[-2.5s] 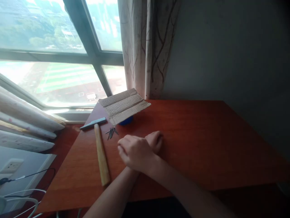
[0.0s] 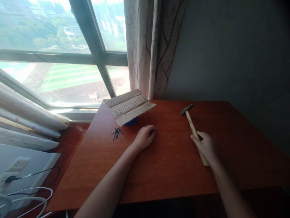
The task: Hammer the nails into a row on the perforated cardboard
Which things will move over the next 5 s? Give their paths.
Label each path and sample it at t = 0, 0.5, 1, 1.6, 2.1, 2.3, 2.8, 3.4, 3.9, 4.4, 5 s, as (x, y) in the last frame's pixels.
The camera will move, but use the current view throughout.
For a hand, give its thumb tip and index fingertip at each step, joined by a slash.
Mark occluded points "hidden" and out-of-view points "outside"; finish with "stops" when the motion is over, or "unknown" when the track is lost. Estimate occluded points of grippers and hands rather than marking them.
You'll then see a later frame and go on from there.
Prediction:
wooden-handled hammer: (195, 133) (195, 134) (189, 119) stops
perforated cardboard sheet: (130, 107) (130, 107) (131, 106) (162, 120) (162, 123) (162, 124) (159, 120) (164, 118) (166, 120) stops
blue plastic container: (131, 122) (131, 122) (136, 121) hidden hidden hidden (156, 138) stops
left hand: (153, 133)/(157, 133) (153, 132)/(157, 133) (136, 112)/(134, 108) (158, 132)/(160, 124) (140, 120)/(139, 127) (145, 126)/(141, 131) (141, 122)/(142, 125) (144, 119)/(147, 120) (147, 122)/(149, 121) (146, 124)/(147, 121) (147, 126)/(146, 120)
right hand: (193, 135)/(192, 136) (191, 135)/(192, 136) (198, 136)/(202, 128) (191, 130)/(190, 124) (188, 126)/(186, 124) (187, 128)/(185, 125) (183, 128)/(182, 125) (187, 128)/(187, 124) (189, 130)/(189, 126) stops

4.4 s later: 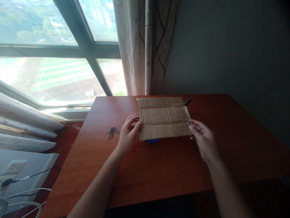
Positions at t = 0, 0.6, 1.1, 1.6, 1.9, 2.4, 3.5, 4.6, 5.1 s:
right hand: (189, 126)/(189, 122) (190, 126)/(190, 121) (190, 126)/(189, 121) (189, 124)/(188, 120) (189, 124)/(188, 120) (171, 124)/(166, 118) (154, 128)/(148, 122) (155, 127)/(149, 122) (152, 128)/(146, 122)

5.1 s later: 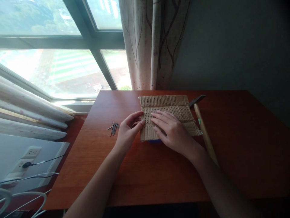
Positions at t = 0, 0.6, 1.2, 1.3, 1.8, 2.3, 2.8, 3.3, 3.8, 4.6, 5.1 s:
left hand: (145, 122)/(143, 113) (144, 121)/(143, 114) (145, 122)/(143, 114) (145, 122)/(143, 114) (146, 123)/(145, 115) (147, 123)/(145, 115) (146, 123)/(146, 115) (146, 123)/(145, 115) (146, 124)/(146, 115) (146, 124)/(146, 116) (136, 119)/(134, 111)
right hand: (156, 127)/(150, 120) (174, 115)/(171, 107) (185, 111)/(185, 105) (185, 110)/(185, 104) (186, 110)/(186, 104) (161, 127)/(156, 118) (159, 129)/(155, 119) (159, 139)/(153, 123) (159, 139)/(153, 124) (160, 135)/(154, 123) (179, 127)/(172, 118)

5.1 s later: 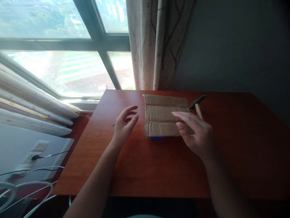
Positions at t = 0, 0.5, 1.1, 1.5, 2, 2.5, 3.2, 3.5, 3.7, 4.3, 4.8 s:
bunch of dark nails: (114, 125) (114, 125) (114, 125) (119, 124) stops
left hand: (138, 116)/(136, 108) (133, 116)/(133, 113) (119, 124)/(117, 124) (120, 125)/(116, 127) (118, 125)/(117, 123) (123, 126)/(117, 119) (118, 126)/(118, 125) (121, 126)/(121, 123) stops
right hand: (178, 124)/(173, 115) (165, 128)/(160, 119) stops

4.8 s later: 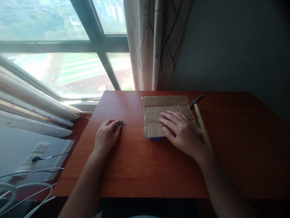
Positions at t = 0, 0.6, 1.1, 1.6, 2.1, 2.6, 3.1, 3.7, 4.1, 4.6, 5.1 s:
single metal nail: hidden hidden hidden hidden hidden hidden hidden hidden (120, 126) (143, 123) (145, 122)
left hand: (121, 126)/(121, 123) (120, 126)/(121, 122) (126, 122)/(121, 113) (124, 118)/(122, 112) (123, 117)/(121, 111) (116, 125)/(116, 123) (119, 128)/(118, 128) (119, 128)/(118, 129) (119, 129)/(119, 129) (143, 125)/(142, 124) (144, 124)/(144, 124)

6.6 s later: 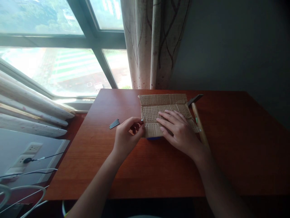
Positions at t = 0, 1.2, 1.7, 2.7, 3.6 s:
right hand: (162, 127)/(156, 120) (162, 135)/(156, 122) (165, 134)/(155, 123) (161, 137)/(152, 132) (161, 136)/(153, 131)

